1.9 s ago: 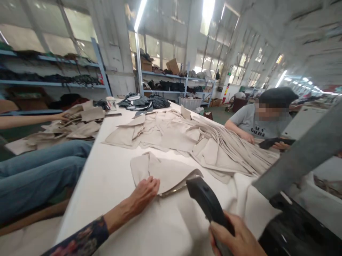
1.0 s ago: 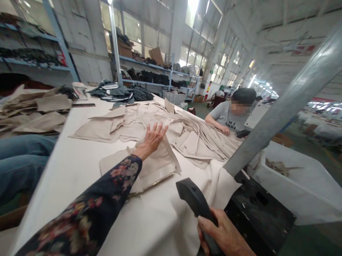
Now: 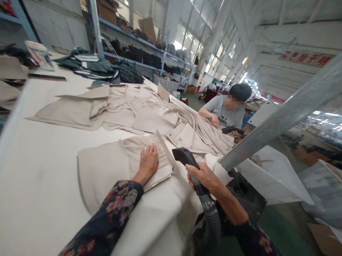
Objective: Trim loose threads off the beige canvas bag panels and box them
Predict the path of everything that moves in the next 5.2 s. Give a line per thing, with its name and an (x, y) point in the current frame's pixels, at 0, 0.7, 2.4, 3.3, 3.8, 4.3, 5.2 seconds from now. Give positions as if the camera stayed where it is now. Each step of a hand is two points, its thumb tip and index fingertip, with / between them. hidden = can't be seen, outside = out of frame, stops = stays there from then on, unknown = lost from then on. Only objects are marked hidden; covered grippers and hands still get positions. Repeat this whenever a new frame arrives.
black thread trimmer nozzle with gray hose: (192, 169) (190, 177) (119, 195) outside outside outside outside
beige canvas bag panel with zipper: (127, 164) (128, 170) (127, 175) (136, 170) (149, 220) outside outside
left hand: (154, 156)/(156, 147) (133, 160)/(140, 153) (86, 207)/(97, 193) outside unknown
right hand: (185, 166)/(188, 176) (185, 176)/(187, 186) (102, 189)/(111, 202) (125, 171)/(122, 175) (154, 140)/(149, 145) (140, 203)/(148, 214) (140, 214)/(146, 224)

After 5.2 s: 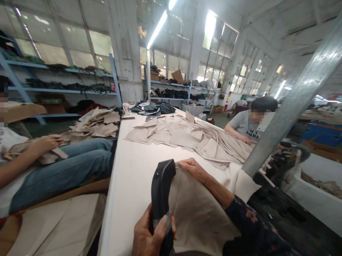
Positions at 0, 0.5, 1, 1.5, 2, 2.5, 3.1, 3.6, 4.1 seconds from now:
black thread trimmer nozzle with gray hose: (161, 198) (138, 202) (139, 207) (140, 212) (150, 183) (136, 198) (153, 190) (154, 187) (159, 190)
beige canvas bag panel with zipper: (198, 212) (185, 168) (173, 178) (172, 176) (174, 172) (179, 161) stops
left hand: (168, 209)/(167, 212) (150, 211)/(148, 212) unknown
right hand: (180, 164)/(182, 174) (199, 122)/(200, 129) (157, 198)/(154, 200) (170, 177)/(167, 176) (170, 177)/(169, 178) (167, 175)/(164, 178) (167, 183)/(166, 189) (167, 183)/(165, 187) (169, 186)/(165, 186)

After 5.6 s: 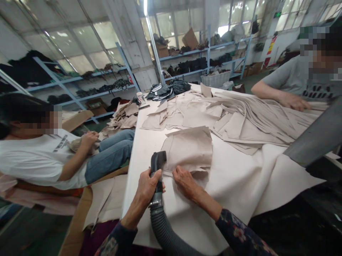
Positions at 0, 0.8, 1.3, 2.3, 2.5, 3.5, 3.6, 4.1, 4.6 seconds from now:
black thread trimmer nozzle with gray hose: (157, 168) (166, 151) (162, 150) (137, 169) (131, 180) (166, 172) (165, 167) (161, 177) (183, 205)
beige canvas bag panel with zipper: (188, 153) (188, 151) (188, 161) (208, 118) (214, 125) (195, 161) (197, 163) (196, 171) (196, 169)
left hand: (164, 169)/(161, 174) (170, 149)/(168, 154) (167, 149)/(165, 154) (144, 172)/(143, 173) (143, 178)/(139, 182) (175, 179)/(173, 183) (174, 173)/(172, 177) (172, 186)/(170, 195) (190, 228)/(187, 238)
right hand: (180, 178)/(175, 178) (180, 163)/(179, 165) (183, 143)/(185, 145) (214, 108)/(212, 105) (185, 144)/(181, 143) (189, 160)/(189, 165) (188, 161)/(191, 167) (225, 193)/(227, 196) (209, 193)/(205, 190)

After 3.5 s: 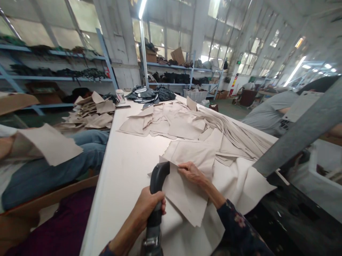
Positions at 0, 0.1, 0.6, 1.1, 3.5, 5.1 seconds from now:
black thread trimmer nozzle with gray hose: (157, 185) (156, 180) (153, 192) (180, 224) (139, 195) (155, 204)
beige canvas bag panel with zipper: (188, 173) (190, 175) (190, 183) (190, 182) hidden (163, 212)
left hand: (167, 194)/(164, 198) (165, 186)/(163, 190) (166, 203)/(163, 213) (189, 250)/outside (151, 203)/(148, 215) (167, 217)/(163, 228)
right hand: (179, 171)/(179, 176) (178, 172)/(181, 178) (214, 205)/(215, 207) (203, 206)/(199, 203) unknown

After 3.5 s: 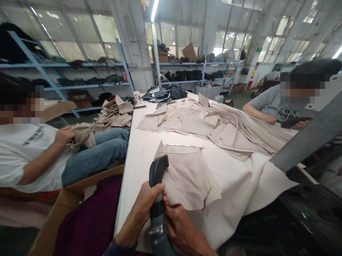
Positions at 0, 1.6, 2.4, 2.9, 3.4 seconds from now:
black thread trimmer nozzle with gray hose: (157, 178) (170, 184) (160, 183) (146, 203) (134, 206)
beige canvas bag panel with zipper: hidden (177, 193) (179, 204) (169, 197) (173, 196)
left hand: (167, 185)/(165, 194) (180, 195)/(177, 203) (174, 197)/(170, 207) (159, 214)/(155, 230) (149, 221)/(148, 239)

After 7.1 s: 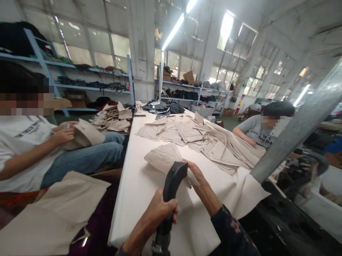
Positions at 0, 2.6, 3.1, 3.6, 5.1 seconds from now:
black thread trimmer nozzle with gray hose: (172, 188) hidden hidden (172, 180) (151, 184)
beige canvas bag panel with zipper: hidden hidden (191, 183) (197, 201) (200, 206)

